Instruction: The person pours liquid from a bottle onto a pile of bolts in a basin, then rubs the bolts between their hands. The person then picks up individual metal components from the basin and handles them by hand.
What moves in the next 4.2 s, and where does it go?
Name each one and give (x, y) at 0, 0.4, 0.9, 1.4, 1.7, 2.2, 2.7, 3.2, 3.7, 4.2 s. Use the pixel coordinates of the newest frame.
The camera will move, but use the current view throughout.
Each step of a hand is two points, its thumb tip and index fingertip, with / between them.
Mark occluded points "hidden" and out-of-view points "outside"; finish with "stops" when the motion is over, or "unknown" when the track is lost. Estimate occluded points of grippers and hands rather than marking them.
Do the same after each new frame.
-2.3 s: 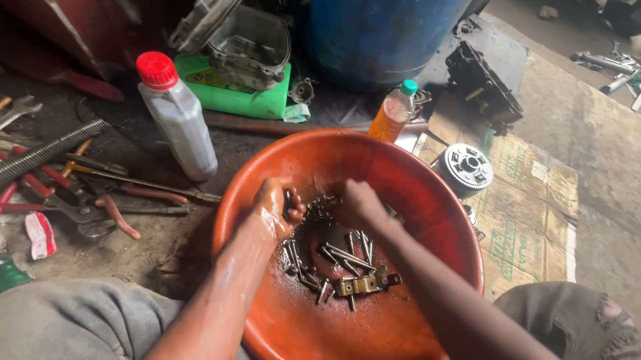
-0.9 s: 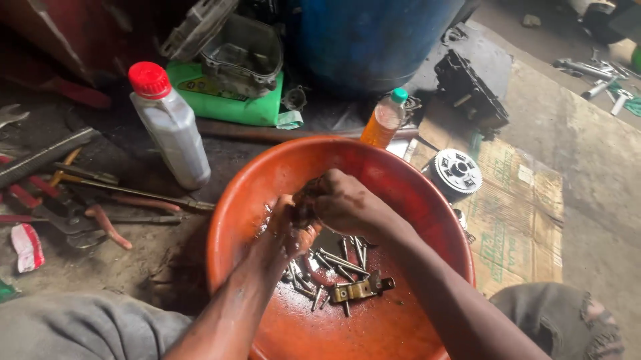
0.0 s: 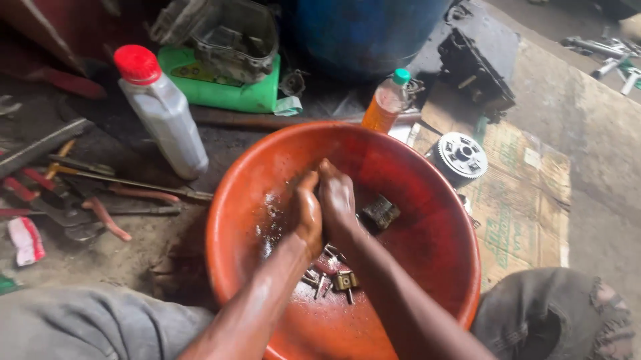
left hand: (311, 170)/(332, 172) (314, 160)/(330, 169) (320, 159)/(338, 166) (323, 160)/(338, 164) (328, 165)/(345, 170) (323, 164)/(340, 167) (320, 162)/(337, 166) (325, 159)/(335, 153) (324, 164)/(338, 168) (325, 167)/(340, 169)
right hand: (318, 177)/(308, 183) (328, 175)/(312, 180) (329, 178)/(317, 178) (333, 161)/(322, 173) (336, 170)/(324, 180) (332, 171)/(317, 182) (332, 165)/(323, 177) (337, 168)/(325, 172) (336, 156)/(328, 160) (336, 177)/(330, 169)

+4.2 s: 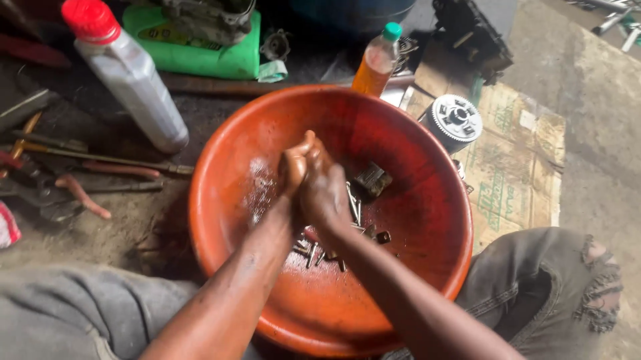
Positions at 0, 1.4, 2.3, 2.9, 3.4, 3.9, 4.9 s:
clear bottle of orange liquid with teal cap: (378, 62) (378, 62) (372, 51) (385, 67) (362, 118) (387, 105) (388, 112)
handful of small nuts and bolts: hidden (292, 179) (290, 177) (297, 183) (301, 192) (298, 191) (292, 187)
left hand: (303, 136)/(319, 137) (284, 151)/(305, 160) (280, 149)/(297, 157) (286, 156)/(307, 162) (293, 175)/(315, 173) (291, 174)/(302, 175) (296, 166)/(307, 167)
right hand: (315, 146)/(309, 138) (340, 188)/(325, 179) (412, 44)/(360, 49) (382, 79)/(405, 52) (365, 110)/(353, 106) (374, 114)/(368, 98) (372, 126)/(375, 95)

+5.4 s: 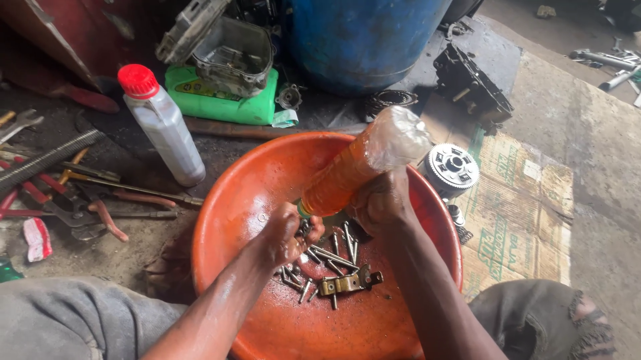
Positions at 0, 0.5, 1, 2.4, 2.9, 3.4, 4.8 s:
clear bottle of orange liquid with teal cap: (363, 164) (365, 164) (375, 164) (367, 166) (372, 157) (396, 150) (434, 154)
handful of small nuts and bolts: (302, 227) (301, 227) (301, 222) (297, 216) (299, 213) (319, 208) (332, 224)
left hand: (307, 210)/(316, 207) (310, 207)/(315, 206) (294, 197)/(314, 206) (296, 191)/(303, 204) (308, 186)/(313, 202) (321, 174)/(332, 186) (337, 210)/(335, 215)
right hand: (357, 185)/(354, 154) (363, 163)/(358, 155) (372, 168)/(371, 149) (378, 156)/(365, 150) (366, 168)/(364, 148) (397, 152)/(393, 137) (430, 157)/(433, 137)

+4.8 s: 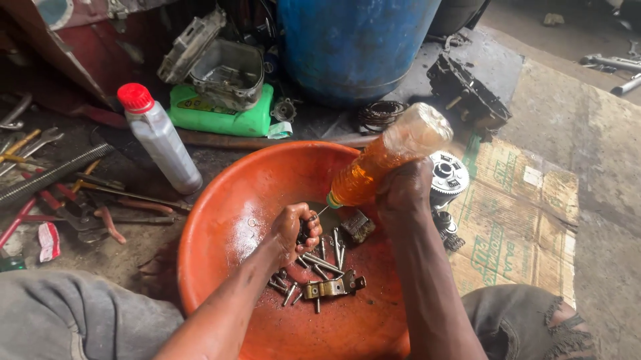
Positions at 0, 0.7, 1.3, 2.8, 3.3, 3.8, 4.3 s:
clear bottle of orange liquid with teal cap: (389, 156) (377, 159) (365, 160) (378, 149) (385, 160) (382, 161) (385, 168)
handful of small nuts and bolts: (304, 228) (304, 230) (301, 216) (312, 204) hidden hidden hidden
left hand: (310, 215)/(307, 220) (312, 207)/(316, 215) (298, 203)/(306, 203) (308, 177)/(320, 183) (299, 160)/(308, 174) (324, 177)/(319, 195) (328, 188)/(313, 199)
right hand: (384, 159)/(385, 140) (375, 168)/(376, 148) (367, 156)/(367, 143) (384, 153)/(386, 136) (396, 167)/(398, 152) (402, 156)/(379, 151) (409, 160)/(381, 155)

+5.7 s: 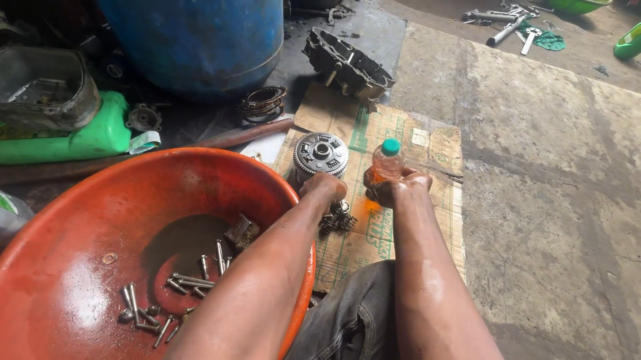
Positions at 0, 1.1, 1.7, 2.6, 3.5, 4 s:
clear bottle of orange liquid with teal cap: (385, 173) (204, 82) (67, 124) (113, 133) (136, 136) (120, 140)
left hand: (336, 189)/(326, 194) (152, 181)/(151, 187) (105, 233)/(104, 242) (99, 262)/(112, 260) (112, 260)/(120, 255) (116, 259)/(121, 253)
right hand: (421, 163)/(403, 158) (283, 80)/(267, 74) (161, 68)/(148, 89) (206, 94)/(188, 105) (213, 103)/(196, 118) (219, 117)/(218, 138)

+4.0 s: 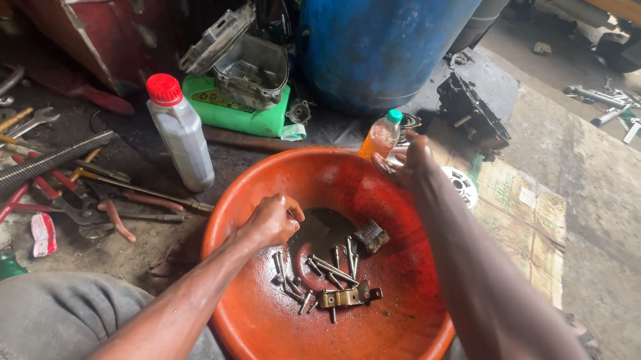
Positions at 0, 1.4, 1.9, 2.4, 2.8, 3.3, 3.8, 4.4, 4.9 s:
dark worn scrubbing block: (372, 237) (326, 225) (342, 212) (341, 206) (342, 207) (337, 207) (329, 214) (355, 222) hidden
small metal washer: hidden hidden (323, 215) (322, 213) (322, 213) (321, 210) (314, 219) (321, 230) (325, 222)
left hand: (295, 224)/(298, 221) (304, 230)/(312, 223) (322, 217)/(325, 214) (314, 217)/(323, 213) (316, 216)/(322, 210) (318, 217)/(322, 212) (307, 223)/(324, 218) (319, 226)/(315, 216) (319, 220)/(318, 213)
right hand: (408, 134)/(390, 149) (318, 230)/(324, 219) (338, 214)/(337, 213) (336, 208)/(338, 206) (337, 212)/(340, 211) (331, 211)/(334, 212) (324, 223)/(339, 208) (343, 227)/(360, 206) (332, 221)/(330, 226)

